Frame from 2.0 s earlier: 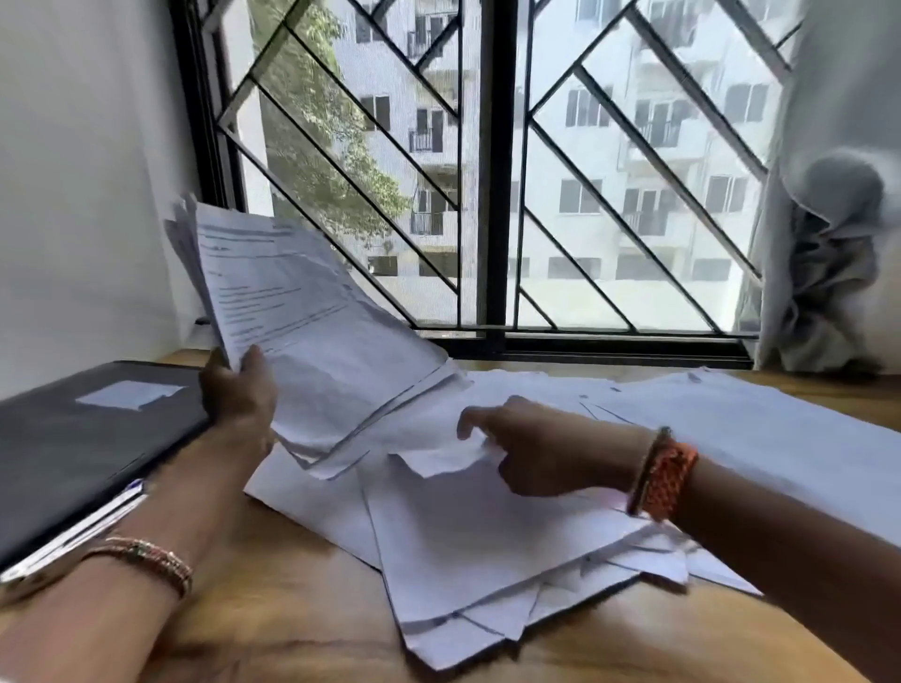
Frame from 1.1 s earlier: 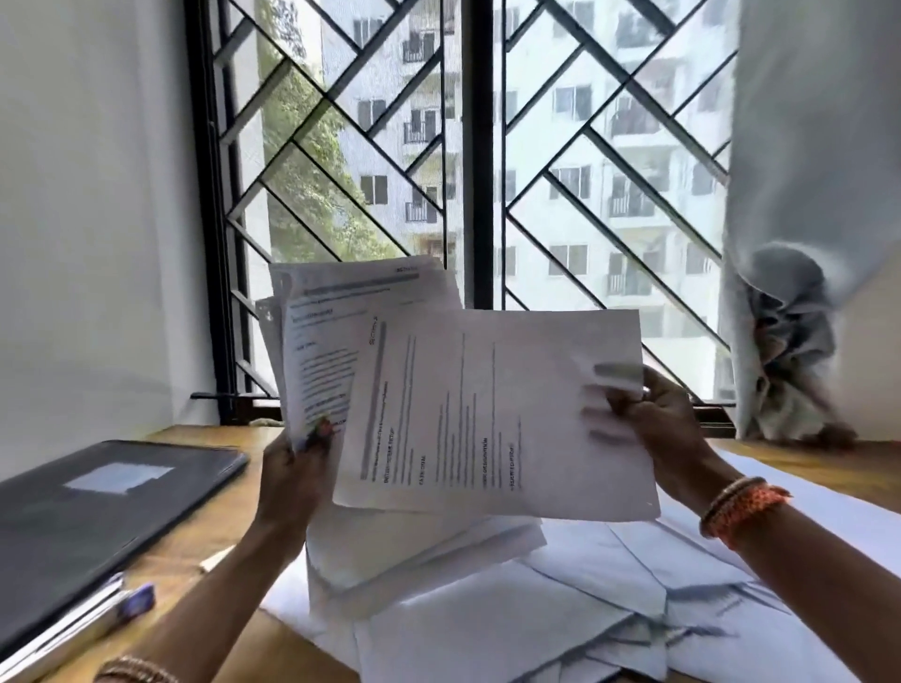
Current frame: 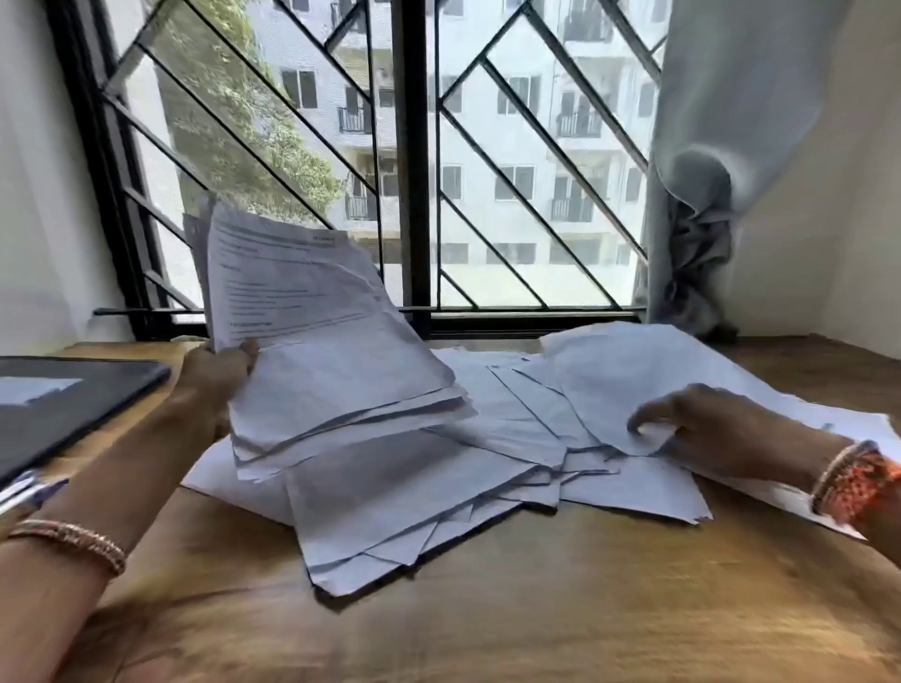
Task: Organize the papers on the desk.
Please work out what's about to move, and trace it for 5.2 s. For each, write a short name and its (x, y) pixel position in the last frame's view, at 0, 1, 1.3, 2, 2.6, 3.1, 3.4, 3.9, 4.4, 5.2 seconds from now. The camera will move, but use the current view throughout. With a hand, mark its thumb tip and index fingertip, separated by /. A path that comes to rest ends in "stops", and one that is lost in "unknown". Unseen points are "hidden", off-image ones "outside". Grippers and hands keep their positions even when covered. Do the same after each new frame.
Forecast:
stack of printed papers: (321, 345) (185, 302) (254, 307) (315, 343) (357, 332) (202, 254) (219, 295) (185, 288) (298, 330) (296, 346)
printed sheet with grey header: (655, 387) (689, 377) (689, 377) (689, 377) (689, 377) hidden hidden hidden hidden hidden
printed sheet with two black bands: (401, 486) (483, 390) (381, 241) (434, 278) (623, 182) (655, 360) stops
printed sheet with grey header: hidden (399, 452) (399, 452) (399, 452) (399, 452) (399, 452) (373, 452) (389, 407) (436, 284) (408, 285)
left hand: (257, 338)/(252, 336) (112, 329)/(109, 318) (220, 290)/(245, 293) (274, 312)/(292, 312) (271, 316)/(285, 312) (137, 296)/(118, 281) (146, 320)/(124, 304) (97, 328)/(66, 309) (231, 320)/(234, 309) (255, 323)/(268, 311)
right hand: (656, 439)/(625, 429) (444, 372)/(426, 377) (479, 245)/(456, 217) (505, 295)/(491, 269) (698, 230)/(670, 199) (523, 402)/(577, 340) (269, 460)/(326, 398) (362, 389)/(364, 384) (454, 279)/(444, 266) (460, 284)/(455, 264)

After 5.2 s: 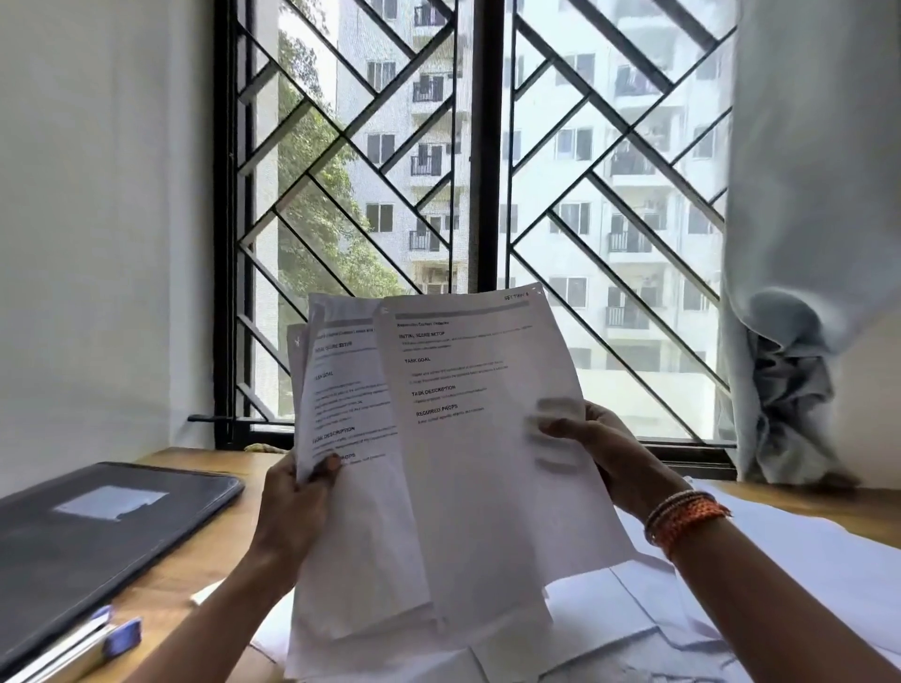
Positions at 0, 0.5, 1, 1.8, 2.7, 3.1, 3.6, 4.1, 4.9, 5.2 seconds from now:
stack of printed papers: (369, 486) (399, 477) (402, 482) (283, 455) (372, 498) (329, 487) (335, 483) (374, 464) (480, 439) (498, 427)
printed sheet with grey header: (496, 451) (571, 438) (756, 557) (818, 570) stops
printed sheet with grey header: hidden (569, 614) (569, 614) (461, 584) (497, 359) (463, 480) (479, 488) (571, 394) hidden hidden
left hand: (334, 459)/(348, 448) (323, 458)/(333, 443) (335, 472)/(337, 461) (206, 471)/(200, 449) (310, 482)/(309, 469) (299, 470)/(299, 457) (301, 465)/(298, 452) (305, 457)/(308, 449) (407, 416)/(415, 414) (430, 407)/(438, 404)
right hand: (536, 430)/(530, 408) (629, 403)/(614, 390) (718, 575)/(732, 558) (464, 560)/(466, 544) (589, 371)/(578, 326) (546, 490)/(519, 473) (547, 496)/(525, 468) (638, 426)/(617, 413) (563, 453)/(541, 433) (587, 445)/(557, 430)

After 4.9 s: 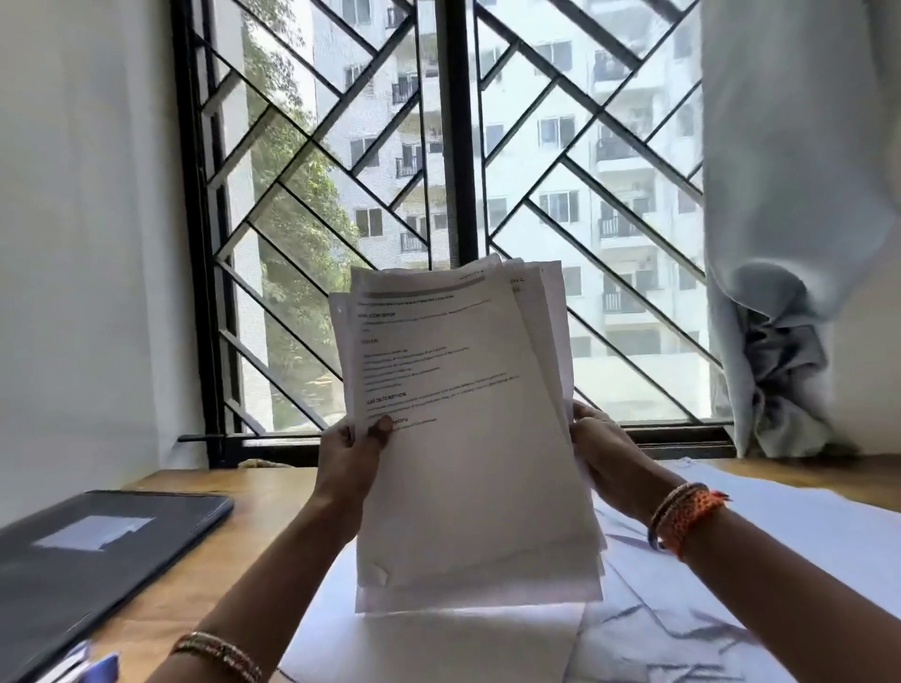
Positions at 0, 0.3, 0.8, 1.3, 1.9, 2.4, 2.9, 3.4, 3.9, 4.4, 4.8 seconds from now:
stack of printed papers: (465, 437) (482, 423) (459, 429) (489, 408) (481, 450) (494, 495) (474, 495) (464, 472) (467, 447) (480, 422) (487, 421)
printed sheet with grey header: (795, 542) (795, 542) (795, 542) (795, 542) (795, 542) (834, 570) (714, 544) (631, 575) (631, 584) (623, 590) (633, 626)
left hand: (387, 419)/(395, 417) (409, 408)/(417, 404) (395, 431)/(393, 423) (450, 420)/(447, 406) (430, 462)/(429, 453) (446, 511)/(441, 502) (443, 503)/(444, 496) (452, 496)/(456, 498) (433, 483)/(442, 476) (439, 483)/(443, 485) (436, 486)/(437, 494)
right hand: (551, 444)/(527, 425) (575, 435)/(543, 422) (534, 426)/(527, 408) (544, 428)/(541, 412) (572, 453)/(570, 449) (694, 539)/(707, 539) (737, 394)/(704, 384) (639, 478)/(634, 474) (663, 493)/(634, 433) (644, 490)/(629, 415) (636, 543)/(630, 529)

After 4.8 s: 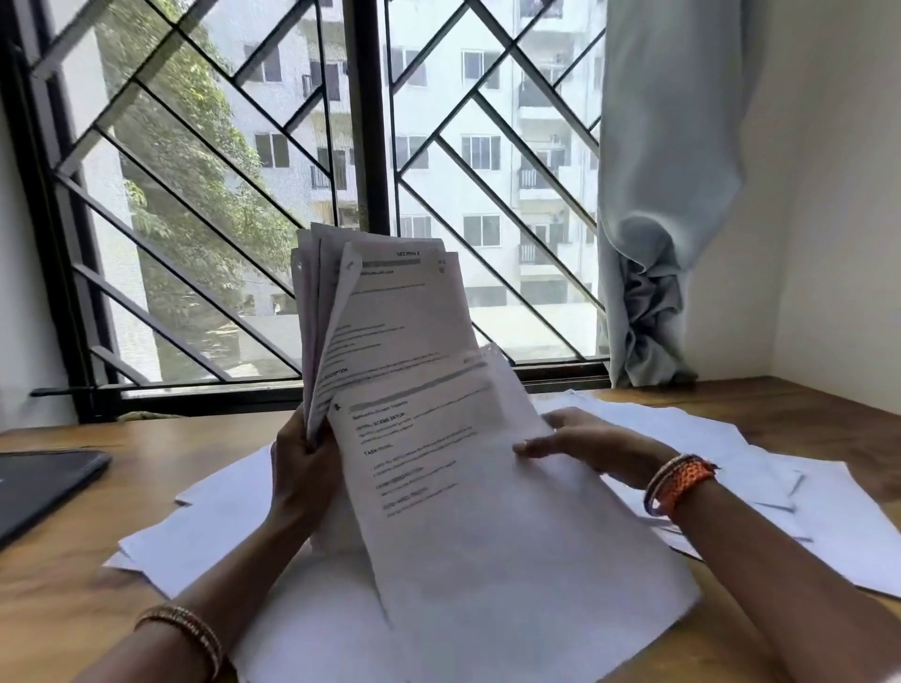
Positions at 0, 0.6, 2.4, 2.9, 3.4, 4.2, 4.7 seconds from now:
stack of printed papers: (387, 359) (380, 382) (397, 371) (375, 445) (372, 450) (352, 439) (382, 435)
printed sheet with two black bands: hidden hidden (621, 454) (627, 454) (547, 429) (490, 455) (591, 351)
printed sheet with grey header: (500, 521) (608, 397) hidden hidden hidden hidden hidden
left hand: (336, 423)/(337, 431) (315, 402)/(325, 403) (363, 415)/(357, 396) (324, 478)/(330, 469) (325, 473)/(331, 465) (348, 467)/(352, 452) (327, 457)/(335, 450)
right hand: (517, 460)/(514, 449) (683, 383)/(683, 414) unknown

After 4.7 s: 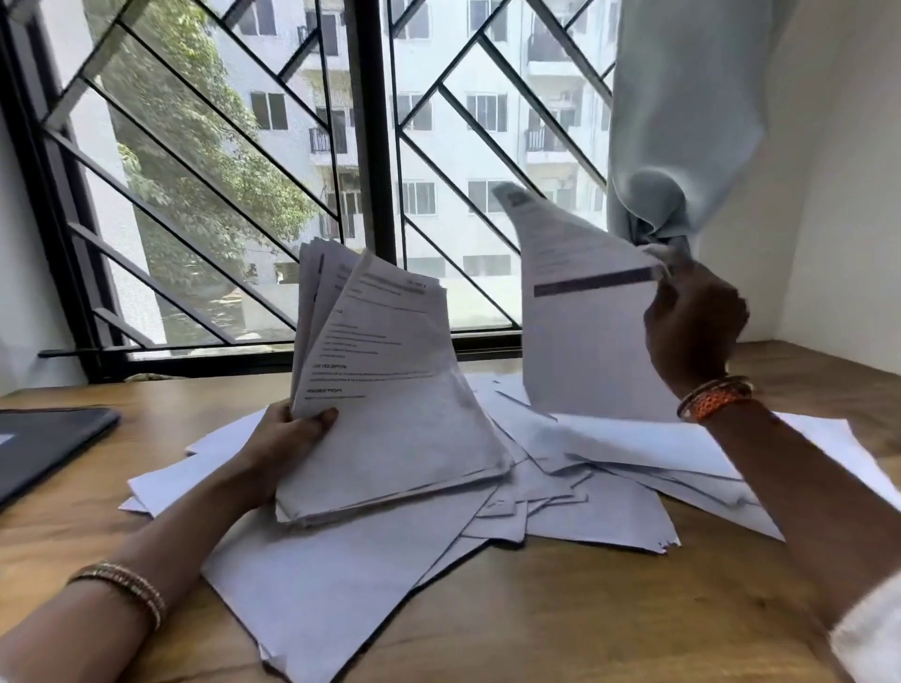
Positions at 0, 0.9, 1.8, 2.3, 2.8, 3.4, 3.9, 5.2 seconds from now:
stack of printed papers: (387, 394) (162, 356) (158, 344) (223, 340) (222, 343) (259, 333) (206, 361) (167, 333)
printed sheet with two black bands: (598, 310) (607, 402) (607, 402) (607, 402) (607, 402) (607, 402) hidden hidden
printed sheet with grey header: (331, 570) (280, 561) (282, 332) (338, 330) (342, 329) (462, 213) (642, 419) (642, 419)
printed sheet with two black bands: hidden hidden hidden hidden (381, 474) (381, 474) (381, 474) (312, 328)
left hand: (333, 415)/(341, 409) (139, 400)/(119, 394) (195, 367)/(191, 374) (230, 363)/(228, 359) (217, 363)/(227, 356) (211, 362)/(213, 355) (167, 383)/(155, 376) (213, 366)/(214, 367)
right hand: (673, 282)/(655, 247) (137, 603)/(229, 573) (382, 304)/(364, 284) (409, 307)/(406, 288) (420, 310)/(412, 290) (541, 249)/(515, 206) (471, 423)/(497, 410) (397, 328)/(392, 322)

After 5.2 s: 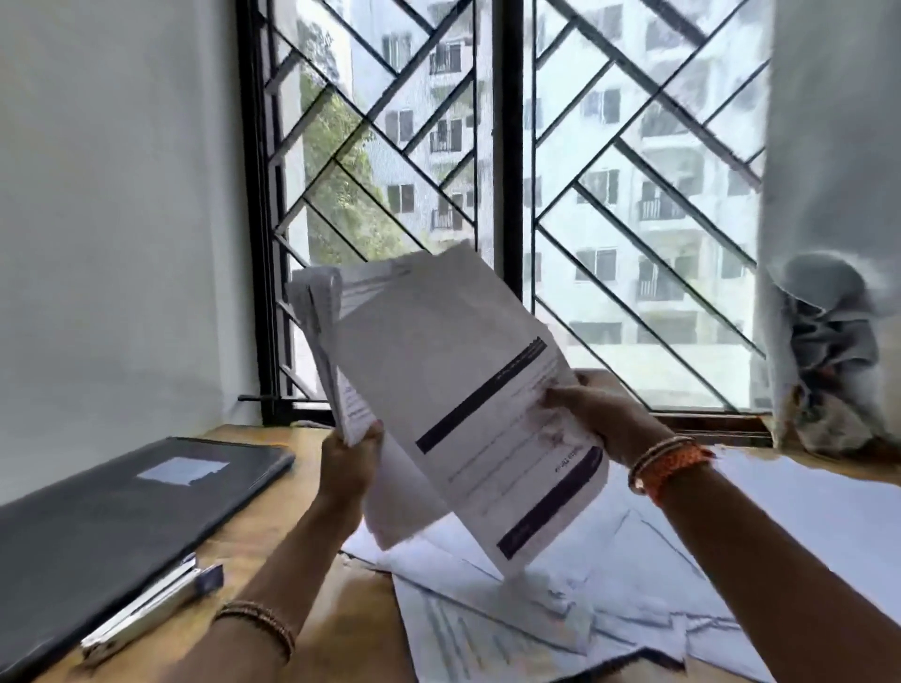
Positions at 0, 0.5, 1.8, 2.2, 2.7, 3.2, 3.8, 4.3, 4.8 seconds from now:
stack of printed papers: (352, 394) (415, 399) (400, 374) (395, 374) (417, 436) (445, 450) (369, 416) (321, 358) (410, 365)
printed sheet with two black bands: (472, 401) (579, 565) (476, 467) (481, 460) (538, 458) (754, 511) (822, 533) stops
printed sheet with two black bands: (545, 626) (545, 626) (545, 626) (545, 626) (545, 626) (545, 626) (482, 580) (487, 520) (522, 500)
left hand: (380, 424)/(383, 426) (388, 435)/(392, 424) (409, 440)/(413, 439) (419, 448)/(421, 437) (417, 451)/(429, 451) (398, 455)/(398, 452) (336, 434)/(328, 435) (287, 433)/(277, 434) (372, 417)/(383, 439)
right hand: (541, 406)/(537, 400) (611, 469)/(558, 450) (560, 428)/(561, 439) (554, 430)/(568, 434) (599, 427)/(606, 438) (762, 493)/(723, 496) (457, 562)/(489, 534) (559, 461)/(531, 461) (553, 404)/(528, 410)

